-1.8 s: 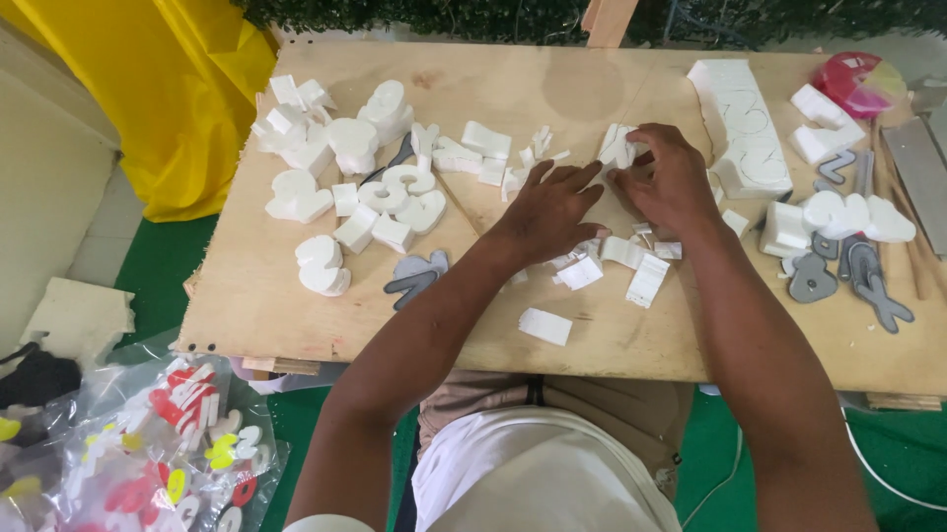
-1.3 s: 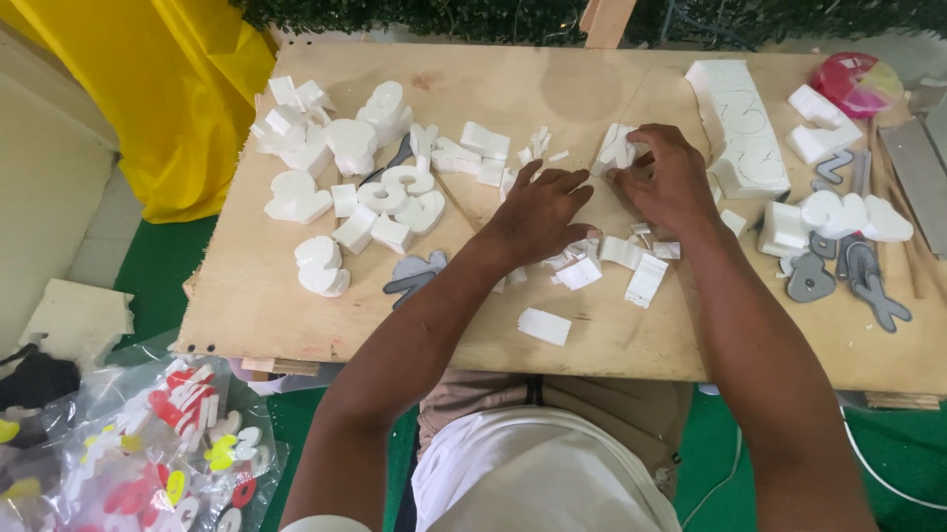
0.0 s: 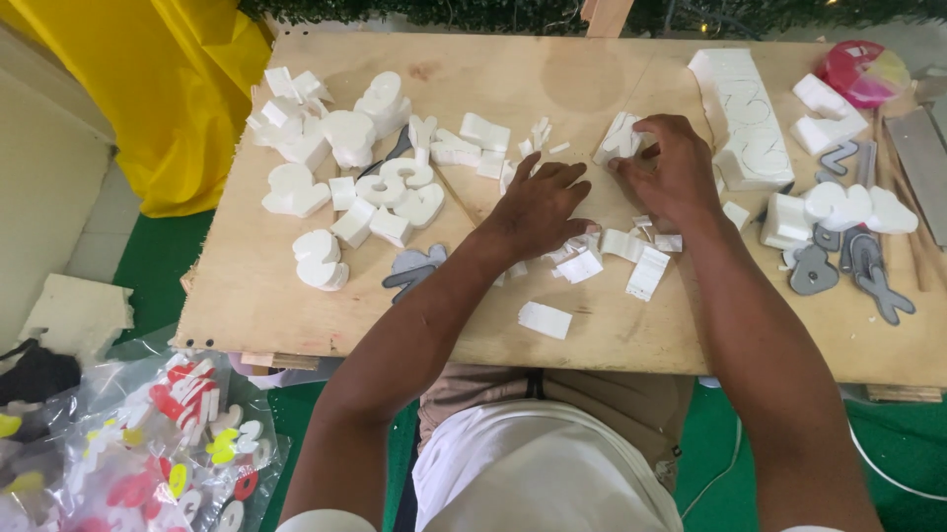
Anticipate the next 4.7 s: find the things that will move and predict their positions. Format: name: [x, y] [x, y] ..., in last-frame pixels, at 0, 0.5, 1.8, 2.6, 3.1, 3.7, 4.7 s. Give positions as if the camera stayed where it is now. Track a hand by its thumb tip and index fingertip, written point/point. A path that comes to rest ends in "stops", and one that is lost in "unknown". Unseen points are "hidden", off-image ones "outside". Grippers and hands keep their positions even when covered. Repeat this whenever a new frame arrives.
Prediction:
small white foam letter block with traced outline: [618, 139] [619, 137] [622, 137] [624, 135] [626, 134] [636, 134] [666, 121]
white foam offcut strip: hidden hidden hidden hidden hidden [585, 153] [607, 189]
left hand: [590, 223]/[586, 188] [589, 222]/[587, 189] [589, 224]/[585, 191] [591, 225]/[586, 191] [589, 225]/[585, 192] [592, 220]/[587, 187] [604, 203]/[582, 203]
right hand: [621, 160]/[638, 130] [620, 158]/[640, 130] [621, 159]/[645, 130] [621, 158]/[647, 130] [622, 156]/[650, 130] [623, 152]/[655, 128] [657, 144]/[689, 109]

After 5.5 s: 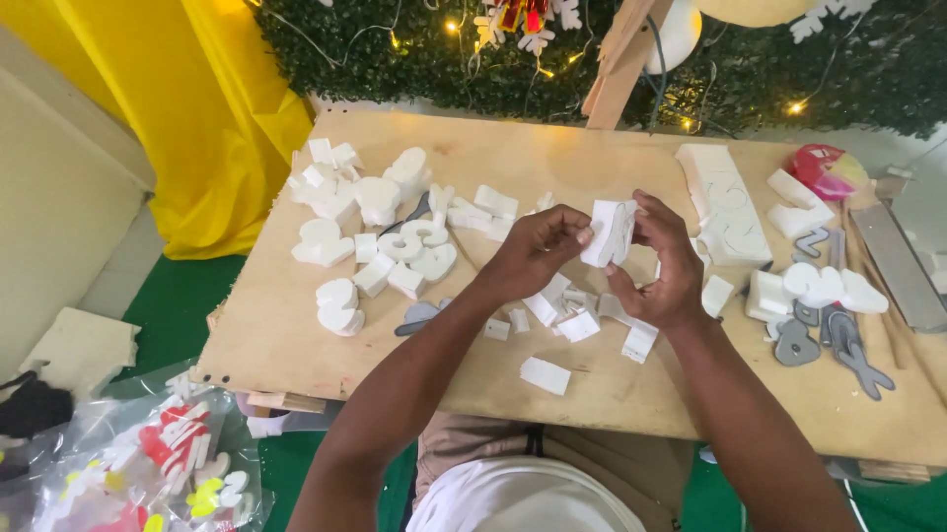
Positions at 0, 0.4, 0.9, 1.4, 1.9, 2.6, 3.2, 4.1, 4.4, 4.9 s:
left hand: [583, 236]/[590, 228] [585, 232]/[597, 229] [578, 228]/[587, 222] [591, 241]/[599, 217] [573, 222]/[573, 210] [567, 217]/[579, 196] [590, 240]/[590, 222] [583, 244]/[572, 200] [587, 257]/[601, 218] [596, 260]/[575, 221]
right hand: [606, 263]/[638, 215] [600, 263]/[641, 209] [596, 261]/[644, 205] [602, 251]/[656, 196] [620, 240]/[647, 203] [609, 250]/[633, 224] [643, 229]/[652, 203] [612, 251]/[619, 217] [615, 252]/[605, 228] [625, 239]/[628, 216]

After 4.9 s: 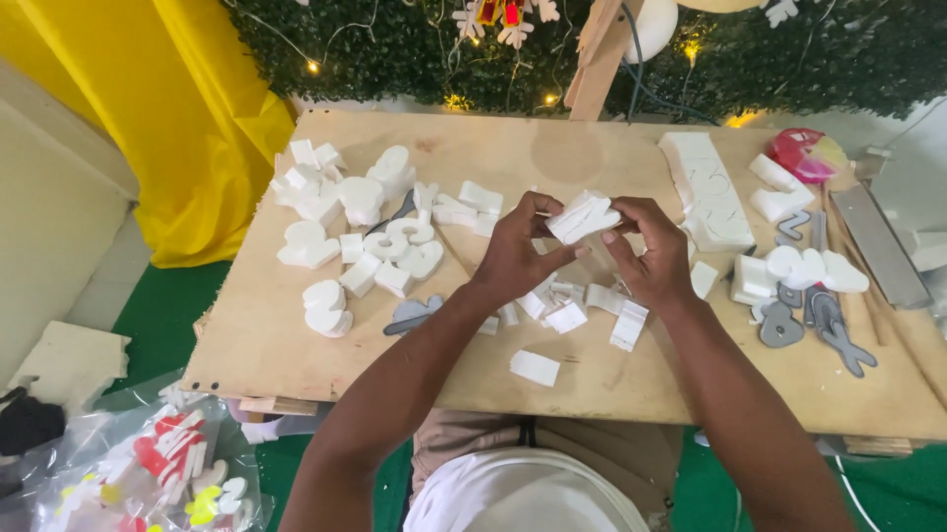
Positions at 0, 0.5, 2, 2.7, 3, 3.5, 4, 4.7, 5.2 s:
left hand: [580, 250]/[557, 212] [574, 251]/[573, 226] [581, 280]/[580, 250] stops
right hand: [608, 228]/[610, 205] [614, 227]/[609, 211] [597, 256]/[608, 219] [597, 260]/[608, 218] [597, 261]/[611, 220] [594, 257]/[610, 222] stops

